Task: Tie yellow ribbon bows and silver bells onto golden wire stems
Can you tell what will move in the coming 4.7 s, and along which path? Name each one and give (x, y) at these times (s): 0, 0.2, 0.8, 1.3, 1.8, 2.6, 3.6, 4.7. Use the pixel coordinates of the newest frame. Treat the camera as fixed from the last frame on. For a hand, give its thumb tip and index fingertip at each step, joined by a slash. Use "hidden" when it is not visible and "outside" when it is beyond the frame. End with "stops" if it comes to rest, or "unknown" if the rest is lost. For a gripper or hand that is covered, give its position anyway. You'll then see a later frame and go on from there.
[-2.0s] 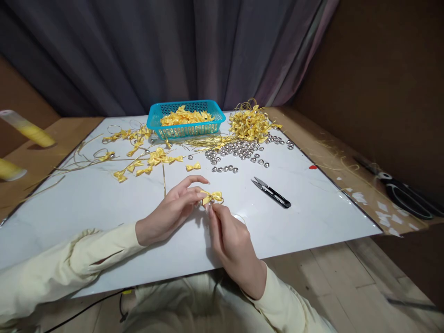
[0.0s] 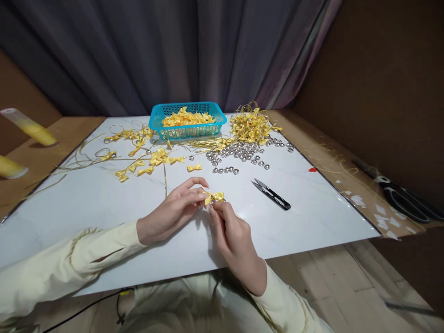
yellow bow ornament with bell and gold loop: (214, 198) (214, 198) (215, 198) (216, 200) (219, 203) (216, 203) (209, 213) (213, 216)
left hand: (209, 194)/(208, 188) (208, 195)/(208, 188) (207, 198)/(207, 187) (209, 201)/(207, 190) (213, 205)/(208, 194) (213, 202)/(207, 198) (212, 210)/(210, 204) (213, 209)/(208, 202)
right hand: (215, 215)/(209, 215) (216, 214)/(210, 217) (215, 213)/(208, 212) (220, 218)/(211, 217) (229, 221)/(219, 220) (214, 214)/(213, 229) (219, 207)/(215, 198) (228, 184)/(240, 205)

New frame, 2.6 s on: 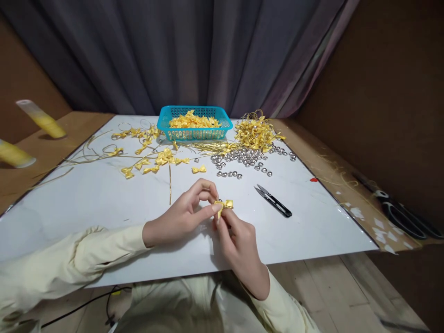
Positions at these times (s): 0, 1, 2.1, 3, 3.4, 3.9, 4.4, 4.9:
yellow bow ornament with bell and gold loop: (223, 205) (216, 215) (219, 218) (221, 217) (223, 222) (221, 240) (225, 230) (225, 217)
sewing needle with thread: (305, 177) hidden hidden hidden hidden hidden hidden (322, 229)
left hand: (221, 204)/(216, 200) (219, 212)/(217, 206) (219, 211)/(214, 204) (221, 211)/(217, 205) (222, 217)/(220, 211) (221, 234)/(221, 224) (223, 228)/(217, 238) (220, 216)/(215, 229)
right hand: (220, 216)/(218, 231) (225, 209)/(223, 200) (236, 188)/(247, 209) (276, 201)/(269, 209) (228, 225)/(233, 242) (229, 245)/(239, 259) (233, 234)/(241, 249) (304, 234)/(313, 258)

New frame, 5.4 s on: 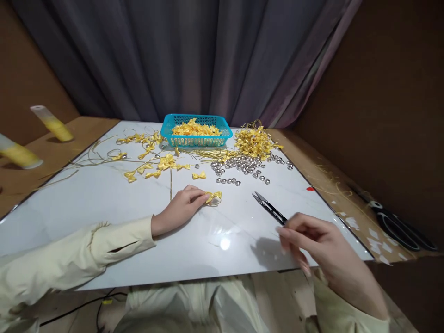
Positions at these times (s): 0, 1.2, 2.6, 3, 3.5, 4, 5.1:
yellow bow ornament with bell and gold loop: (214, 198) (208, 188) (215, 201) (215, 201) (215, 203) (216, 204) (220, 211)
left hand: (210, 196)/(211, 205) (206, 187)/(209, 194) (212, 203)/(207, 224) (214, 206)/(209, 225) (213, 206)/(214, 218) (213, 208)/(214, 219) (213, 215)/(218, 220)
right hand: (276, 234)/(290, 245) (237, 246)/(236, 248) (215, 212)/(211, 211) (214, 212)/(210, 214) (221, 215)/(223, 215) (213, 215)/(215, 213) (231, 199)/(227, 206)

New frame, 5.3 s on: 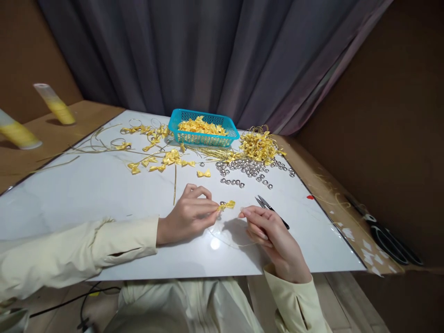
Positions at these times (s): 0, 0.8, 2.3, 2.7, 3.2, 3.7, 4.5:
yellow bow ornament with bell and gold loop: (226, 206) (229, 218) (227, 209) (229, 210) (229, 208) (231, 208) (228, 212)
sewing needle with thread: (237, 217) hidden hidden hidden hidden hidden (226, 208)
left hand: (219, 210)/(221, 217) (220, 221)/(226, 226) (223, 211)/(226, 221) (227, 211)/(225, 221) (225, 212)/(223, 218) (229, 209)/(224, 215) (224, 211)/(222, 218)
right hand: (244, 209)/(239, 219) (238, 205)/(232, 211) (220, 220)/(211, 228) (220, 220)/(212, 233) (222, 218)/(215, 233) (220, 216)/(213, 230) (222, 227)/(234, 229)

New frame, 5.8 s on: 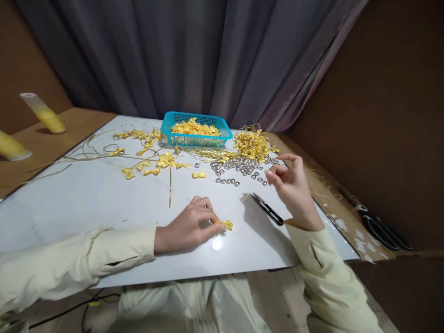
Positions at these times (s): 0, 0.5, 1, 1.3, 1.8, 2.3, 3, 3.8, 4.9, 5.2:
yellow bow ornament with bell and gold loop: (225, 225) (225, 232) (224, 226) (223, 225) (222, 226) (224, 218) (224, 217) (227, 219) (213, 232) (216, 218)
sewing needle with thread: (264, 176) (294, 167) (270, 182) (253, 193) (221, 213) (223, 210) hidden hidden (229, 193) (243, 198)
left hand: (224, 226)/(221, 233) (224, 231)/(220, 240) (223, 224)/(218, 233) (222, 223)/(218, 232) (221, 225)/(215, 232) (223, 219)/(216, 226) (224, 219)/(217, 225) (225, 213)/(223, 222) (229, 217)/(226, 225) (225, 207)/(226, 216)
right hand: (265, 172)/(279, 161) (297, 157)/(310, 150) (238, 230)/(211, 208) (235, 217)/(236, 231) (232, 216)/(237, 219) (232, 206)/(238, 215) (232, 206)/(231, 214) (228, 206)/(234, 215) (225, 194)/(223, 191) (268, 208)/(273, 206)

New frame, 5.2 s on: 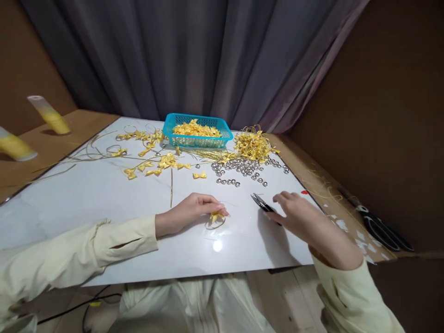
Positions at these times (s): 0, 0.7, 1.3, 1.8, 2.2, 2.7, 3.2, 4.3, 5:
yellow bow ornament with bell and gold loop: (216, 217) (215, 212) (213, 214) (214, 214) (214, 213) (212, 214) (212, 209) (218, 215) (216, 231)
black thread snips: (266, 208) (313, 232) (230, 222) (228, 222) (227, 221) (227, 223) (261, 221) (265, 225) (265, 225)
sewing needle with thread: (242, 198) (272, 209) stops
left hand: (225, 207)/(226, 215) (221, 200)/(225, 205) (222, 203)/(227, 205) (222, 203)/(226, 206) (222, 203)/(227, 205) (221, 202)/(225, 205) (218, 193)/(221, 196) (223, 224)/(226, 219) (221, 224)/(224, 233)
right hand: (267, 208)/(272, 206) (314, 237)/(305, 229) (226, 225)/(222, 224) (224, 221)/(219, 220) (223, 221)/(219, 224) (224, 222)/(220, 225) (259, 221)/(257, 213) (231, 223)/(218, 217) (224, 225)/(224, 210)

